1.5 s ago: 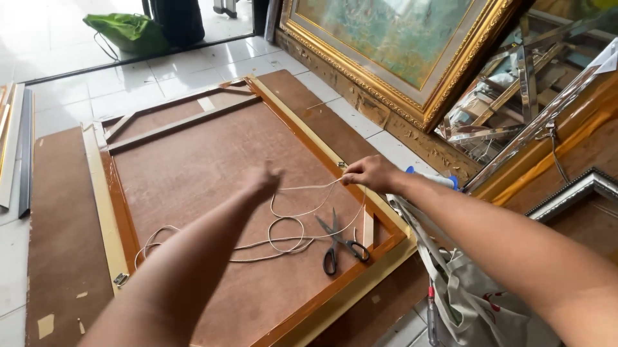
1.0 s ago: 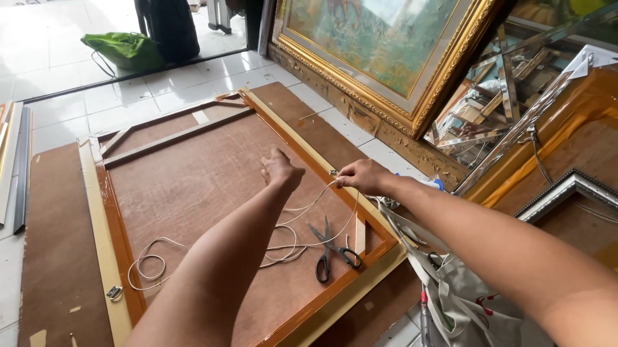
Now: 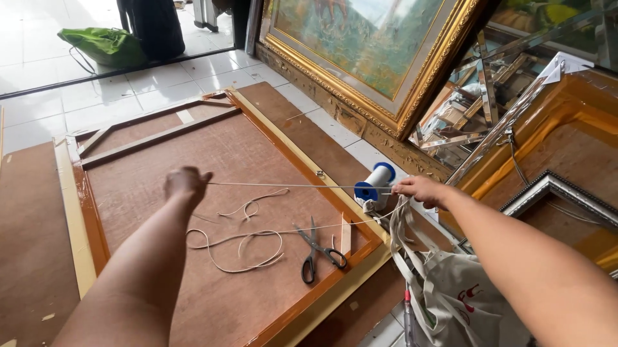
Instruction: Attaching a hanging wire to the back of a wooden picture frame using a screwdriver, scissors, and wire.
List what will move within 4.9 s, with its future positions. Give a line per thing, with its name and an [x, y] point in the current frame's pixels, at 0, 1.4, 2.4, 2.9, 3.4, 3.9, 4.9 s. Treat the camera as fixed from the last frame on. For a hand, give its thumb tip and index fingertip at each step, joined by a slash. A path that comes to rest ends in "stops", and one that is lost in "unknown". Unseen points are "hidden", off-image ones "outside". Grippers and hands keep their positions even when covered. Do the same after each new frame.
white hanging cord: [266, 214] [241, 205] [288, 219] [287, 225] [246, 210] [266, 229] [248, 227]
blue-ended spool of white cord: [375, 184] [380, 189] [366, 178] [367, 180] [375, 178] [365, 176] [365, 176]
left hand: [213, 175]/[200, 183] [182, 181]/[170, 189] [293, 174]/[274, 157] [316, 161]/[312, 172] [215, 177]/[209, 185] [294, 185]/[298, 184] [266, 171]/[253, 187]
right hand: [392, 188]/[391, 192] [401, 189]/[401, 192] [336, 172]/[335, 177] [328, 169]/[329, 178] [377, 179]/[378, 182] [327, 180]/[328, 184] [342, 192]/[344, 181]

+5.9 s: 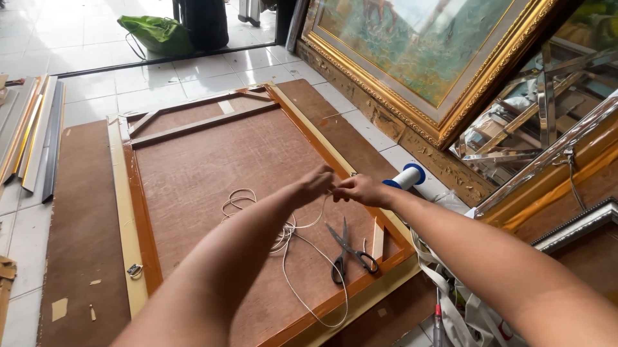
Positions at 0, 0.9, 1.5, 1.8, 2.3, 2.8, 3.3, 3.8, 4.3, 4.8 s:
white hanging cord: [290, 229] [286, 230] [289, 228] [290, 228] [293, 227] [294, 230] [295, 229] [252, 213] [288, 229] [254, 210]
black-handled scissors: [348, 250] [349, 249] [345, 228] [349, 225] [348, 225] [343, 202] [343, 203] [345, 205] [366, 252] [371, 256]
left hand: [331, 177]/[331, 174] [324, 206]/[324, 203] [323, 183]/[315, 179] [323, 179]/[317, 176] [327, 174]/[320, 173] [336, 175]/[329, 173] [336, 180]/[333, 179] [338, 185]/[335, 183] [316, 190]/[313, 186] [327, 186]/[320, 189]
right hand: [330, 194]/[334, 202] [351, 263]/[366, 256] [352, 243]/[351, 231] [351, 240]/[352, 228] [356, 233]/[344, 227] [344, 193]/[329, 206] [335, 191]/[331, 209] [335, 195]/[334, 211] [363, 272]/[368, 256] [355, 213]/[352, 215]

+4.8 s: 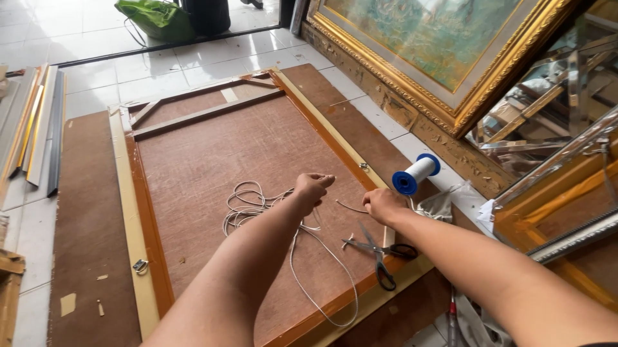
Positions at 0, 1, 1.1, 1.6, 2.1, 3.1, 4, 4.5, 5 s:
white hanging cord: [259, 204] [256, 208] [257, 207] [256, 209] [254, 207] [282, 208] [300, 216] [316, 218] [290, 203]
blue-ended spool of white cord: [416, 173] [416, 173] [416, 173] [416, 173] [416, 173] [412, 162] [410, 157] [410, 157] [405, 175]
left hand: [334, 179]/[327, 181] [351, 158]/[346, 160] [353, 158]/[349, 159] [360, 150]/[357, 155] [336, 139]/[333, 147] [252, 193]/[244, 189] [304, 155]/[293, 143] [360, 151]/[349, 170] [286, 126]/[281, 136]
right hand: [364, 206]/[361, 208] [344, 166]/[345, 171] [346, 163]/[346, 170] [353, 157]/[345, 159] [344, 149]/[336, 154] [387, 174]/[384, 175] [350, 167]/[348, 170] [358, 161]/[357, 171] [387, 159]/[388, 170]

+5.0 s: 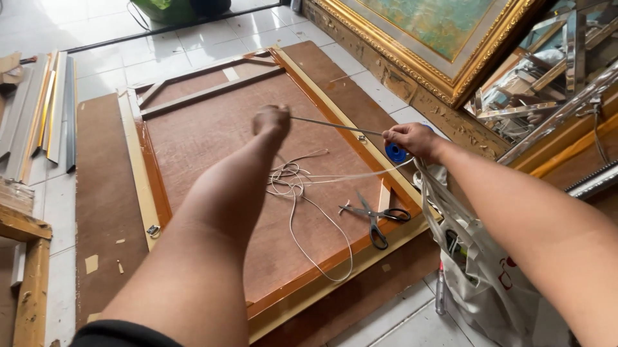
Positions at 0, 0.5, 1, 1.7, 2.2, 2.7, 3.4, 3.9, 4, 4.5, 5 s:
white hanging cord: [292, 178] [300, 189] [256, 177] [280, 181] [257, 178] [281, 181] [266, 182] [287, 182] [277, 187] [295, 192] [288, 193]
blue-ended spool of white cord: [401, 148] [409, 147] [408, 133] [405, 156] [407, 137] [400, 138] [411, 135] [403, 145] [408, 150] [408, 153] [408, 131]
left hand: [287, 105]/[282, 116] [298, 140]/[294, 125] [370, 117]/[350, 135] [272, 138]/[261, 138] [370, 111]/[361, 134] [287, 121]/[275, 127] [372, 113]/[364, 143] [294, 125]/[289, 130] [271, 129]/[265, 132] [323, 136]/[320, 148] [305, 121]/[299, 129]
right hand: [382, 133]/[384, 143] [373, 143]/[374, 143] [354, 128]/[367, 139] [388, 138]/[387, 142] [356, 122]/[362, 132] [398, 136]/[401, 144] [358, 131]/[362, 138] [388, 139]/[391, 149] [405, 139]/[407, 148] [379, 136]/[380, 142] [375, 140]/[378, 149]

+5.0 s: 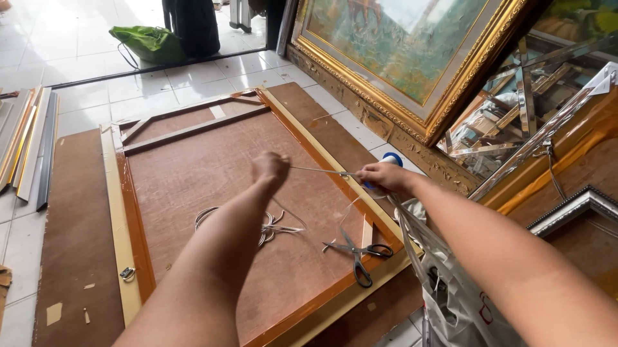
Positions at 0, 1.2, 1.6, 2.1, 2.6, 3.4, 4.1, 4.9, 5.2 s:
white hanging cord: [273, 227] [240, 214] [240, 213] [236, 216] stops
black-handled scissors: [357, 253] [357, 253] [357, 253] [364, 245] [344, 244] [343, 211] [347, 206] [343, 203] [350, 217]
left hand: [290, 156]/[284, 164] [344, 180]/[333, 183] [329, 191]/[327, 187] [331, 193]/[326, 189] [338, 187]/[332, 194] [334, 194]/[329, 193] [339, 190]/[338, 190] [339, 192]/[338, 192] [324, 202]/[319, 200]
right hand: [356, 175]/[359, 183] [347, 184]/[347, 190] [357, 224]/[371, 220] [377, 257]/[381, 251] [340, 240]/[338, 267] [339, 204]/[338, 235] [339, 197]/[344, 227] [338, 200]/[339, 226] [340, 217]/[350, 234]

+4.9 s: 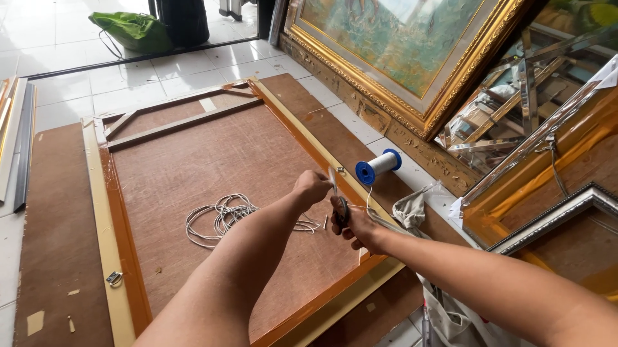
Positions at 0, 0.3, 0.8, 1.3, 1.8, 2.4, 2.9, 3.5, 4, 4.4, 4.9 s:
white hanging cord: [228, 214] [230, 214] [235, 219] [229, 218] [249, 230] [248, 226] [261, 222] [245, 223] [276, 211] [246, 215] [275, 215]
black-handled scissors: [338, 200] [345, 214] hidden hidden hidden hidden hidden hidden hidden hidden hidden
blue-ended spool of white cord: [379, 167] [379, 167] [385, 170] [397, 177] [418, 203] stops
left hand: [333, 187]/[333, 186] [318, 197]/[313, 195] [318, 201]/[312, 202] [331, 177]/[333, 180] [255, 200]/[251, 203] [264, 154]/[261, 156] [275, 171]/[272, 175] [195, 203]/[194, 201] [303, 152]/[305, 156] [207, 200]/[207, 197] [246, 196]/[241, 188]
right hand: [332, 196]/[334, 222] [334, 213]/[344, 230] [448, 245]/[463, 232] [381, 219]/[384, 225] [335, 161]/[328, 157] [286, 143]/[283, 142] [296, 149]/[287, 147] [368, 150]/[359, 149] [305, 141]/[299, 142] [375, 152]/[368, 150] [378, 155]/[370, 153]

